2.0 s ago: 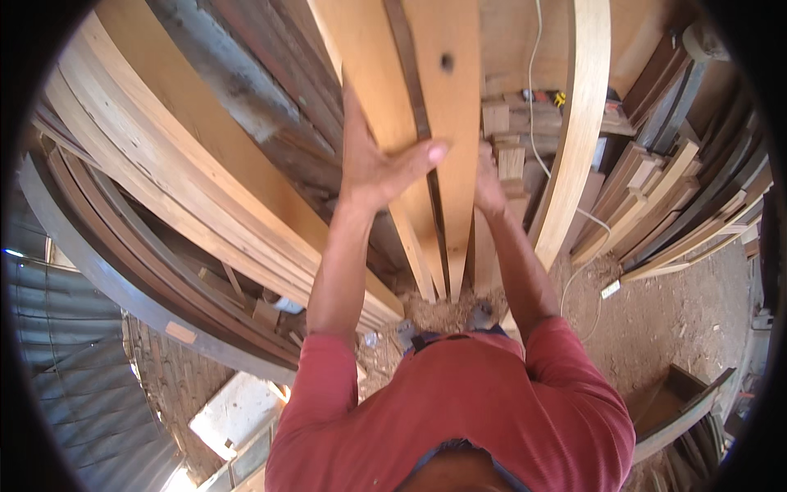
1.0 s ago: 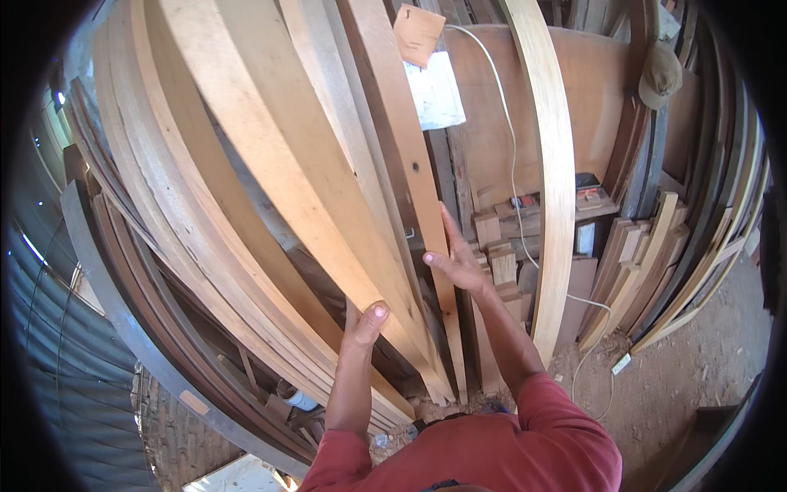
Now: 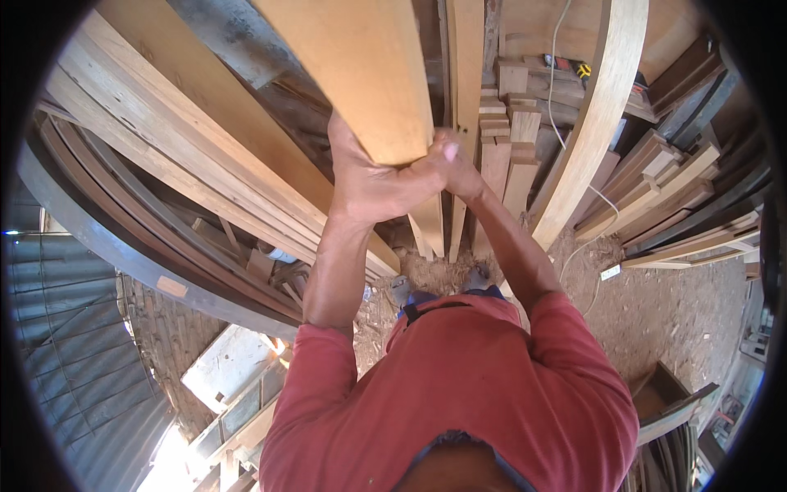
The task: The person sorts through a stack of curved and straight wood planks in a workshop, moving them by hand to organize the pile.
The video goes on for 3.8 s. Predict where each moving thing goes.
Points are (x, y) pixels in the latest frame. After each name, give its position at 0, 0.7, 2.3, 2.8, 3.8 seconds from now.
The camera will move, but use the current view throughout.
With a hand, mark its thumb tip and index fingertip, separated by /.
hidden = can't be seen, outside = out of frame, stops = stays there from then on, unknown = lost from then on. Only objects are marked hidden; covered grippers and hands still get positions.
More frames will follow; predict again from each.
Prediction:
honey-colored plank with a dark knot: (466, 86) (466, 86) (466, 40) outside outside
light yellow plank with small knots: (369, 86) outside outside stops
left hand: (446, 142)/(413, 93) (420, 69)/outside (469, 18)/outside (486, 19)/outside (307, 141)/(245, 121)
right hand: (430, 137)/(416, 152) (428, 121)/(436, 84) (483, 62)/(451, 73) (476, 65)/(452, 56) (453, 52)/(464, 34)

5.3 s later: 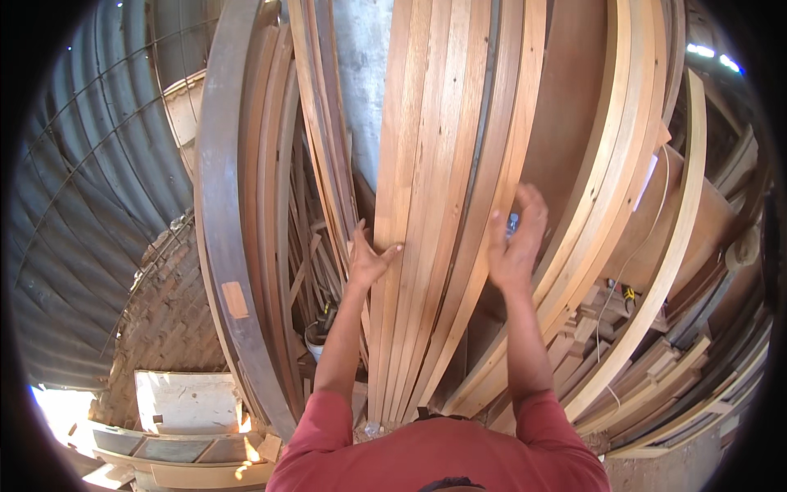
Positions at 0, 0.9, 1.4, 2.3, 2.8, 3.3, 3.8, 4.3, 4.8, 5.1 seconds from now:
wide smooth plank with a whitish face: (453, 172) (459, 181) (479, 138) (479, 138) (488, 170) (502, 170) (343, 158) (210, 327) outside outside
wide rough gray-brown plank: (430, 172) (441, 179) (460, 136) (460, 136) (460, 136) (460, 136) (438, 171) (433, 170) (427, 186) (367, 190)
wide reddish plank with small knots: (414, 172) (425, 173) (524, 212) stops
left hand: (398, 246)/(363, 222) (406, 253)/(372, 222) (455, 243)/(439, 204) (447, 250)/(428, 215) (449, 259)/(430, 234) (421, 306)/(411, 292) (385, 411)/(380, 371) (361, 406)/(357, 353) (412, 318)/(390, 286) (389, 336)/(379, 325)
right hand: (500, 213)/(523, 188) (488, 204)/(519, 189) (533, 206)/(513, 198) (483, 185)/(467, 188) (489, 185)/(469, 187) (481, 266)/(471, 266) (427, 203)/(446, 197) (413, 207)/(440, 198) (426, 276)/(421, 243) (423, 284)/(406, 267)

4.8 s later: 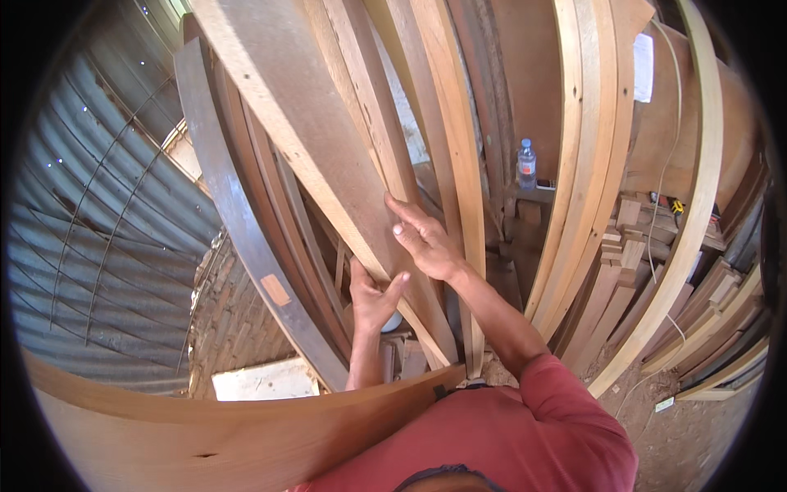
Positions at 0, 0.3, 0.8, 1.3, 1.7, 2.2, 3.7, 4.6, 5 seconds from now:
wide smooth plank with a whitish face: (197, 437) (197, 437) (197, 437) (197, 437) (208, 441) (198, 392) (278, 144) (438, 100) (717, 164)
wide rough gray-brown plank: (326, 154) (283, 178) (253, 177) (231, 198) (233, 183) (261, 159) (311, 140) (484, 103) hidden
left hand: (404, 271)/(378, 245) (389, 293)/(380, 283) (385, 309)/(366, 292) (363, 331)/(363, 261) (387, 342)/(366, 285) (389, 334)/(370, 276) (372, 282)/(386, 250) (456, 267)/(464, 277) (521, 288)/(534, 259)
right hand: (395, 228)/(391, 198) (403, 236)/(388, 223) (401, 294)/(376, 290) (392, 310)/(395, 279) (383, 474)/(330, 368) (332, 475)/(308, 390) (346, 284)/(388, 186) (435, 282)/(451, 93) (744, 156)/(607, 36)

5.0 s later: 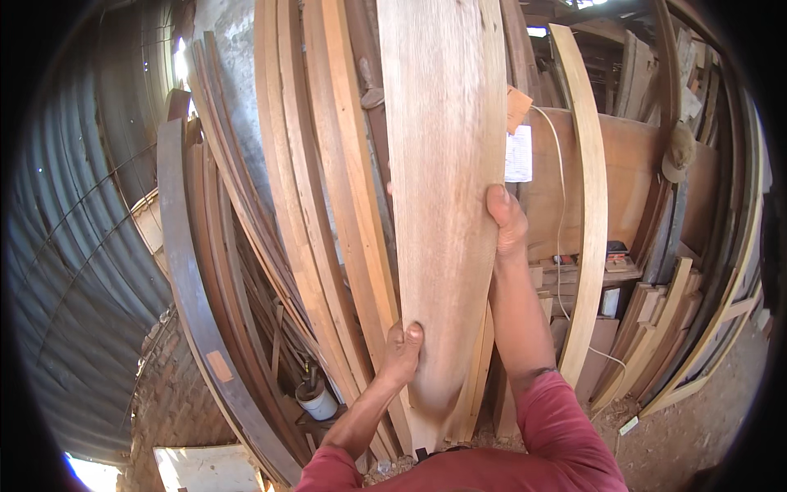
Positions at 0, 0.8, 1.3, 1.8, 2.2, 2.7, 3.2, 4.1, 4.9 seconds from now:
wide smooth plank with a whitish face: (443, 197) (473, 188) (474, 190) (478, 201) (480, 222) (494, 182) stops
long cream-yellow plank: (594, 215) (594, 215) (594, 215) (594, 215) (594, 215) (596, 247) (592, 251) (633, 240) (665, 210)
left hand: (410, 325)/(425, 314) (471, 333)/(458, 327) (453, 379)/(446, 374) (435, 442)/(430, 446) (431, 448)/(427, 451) (431, 450)/(427, 453) (437, 478)/(435, 485) (562, 345)/(555, 328) (590, 292)/(599, 315)
right hand: (482, 184)/(424, 156) (484, 239)/(479, 239) (482, 261)/(491, 259) (486, 262)/(499, 260) (478, 276)/(496, 271) (572, 274)/(589, 263) (582, 263)/(589, 258) (605, 299)/(601, 290) (597, 339)/(600, 336)

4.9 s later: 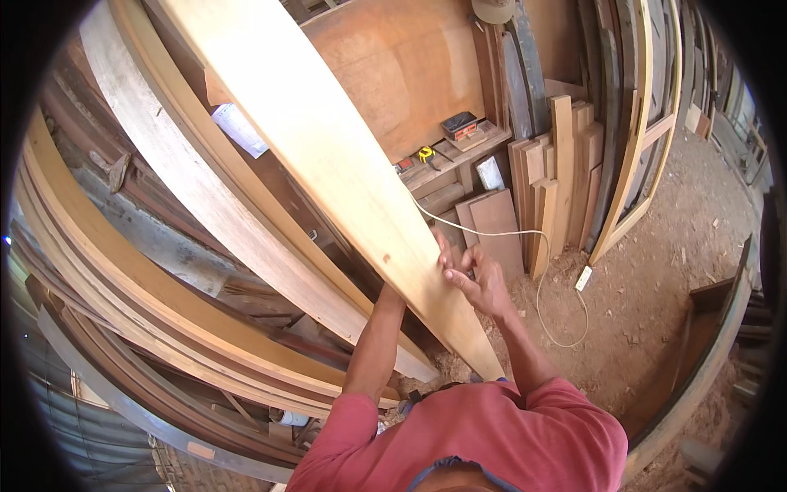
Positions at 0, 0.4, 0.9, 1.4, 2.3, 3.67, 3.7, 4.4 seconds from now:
long cream-yellow plank: (332, 154) (255, 191) (230, 206) (178, 217) (89, 335) (113, 356) (114, 355) (136, 291)
left hand: (410, 228)/(437, 250) (356, 252)/(395, 242) (389, 263)/(376, 246) (386, 272)/(370, 261) (305, 326)/(317, 296) (302, 321)/(251, 289) (301, 321)/(254, 288) (271, 313)/(264, 299)
right hand: (446, 281)/(456, 268) (427, 307)/(421, 297) (430, 297)/(425, 283) (425, 304)/(417, 294) (387, 351)/(389, 330) (307, 358)/(313, 321) (306, 359)/(312, 322) (301, 293)/(309, 261)

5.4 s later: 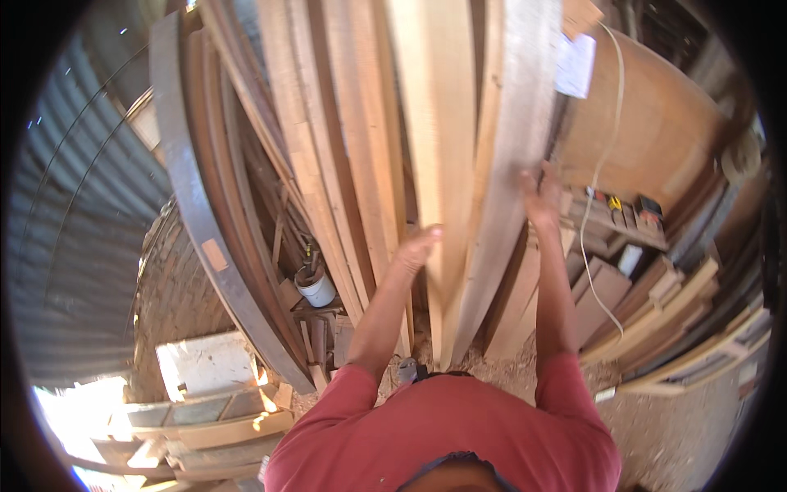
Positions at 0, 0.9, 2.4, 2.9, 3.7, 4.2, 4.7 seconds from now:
wide smooth plank with a whitish face: (516, 148) (496, 65) (496, 65) (496, 65) hidden hidden hidden
long cream-yellow plank: (440, 148) (508, 101) (455, 40) stops
wide reddish plank with small knots: (330, 160) (330, 160) (330, 160) (333, 85) (233, 148) (248, 213) (281, 195)
left hand: (434, 231)/(440, 210) (447, 278)/(438, 251) (334, 227)/(324, 218) (357, 341)/(354, 340) (326, 290)/(320, 278) (336, 311)/(322, 299) (357, 321)/(345, 307)
right hand: (523, 173)/(541, 163) (523, 152)/(537, 135) (320, 168)/(345, 136) (327, 145)/(360, 130) (297, 238)/(299, 215) (305, 259)/(303, 259) (314, 231)/(313, 196)

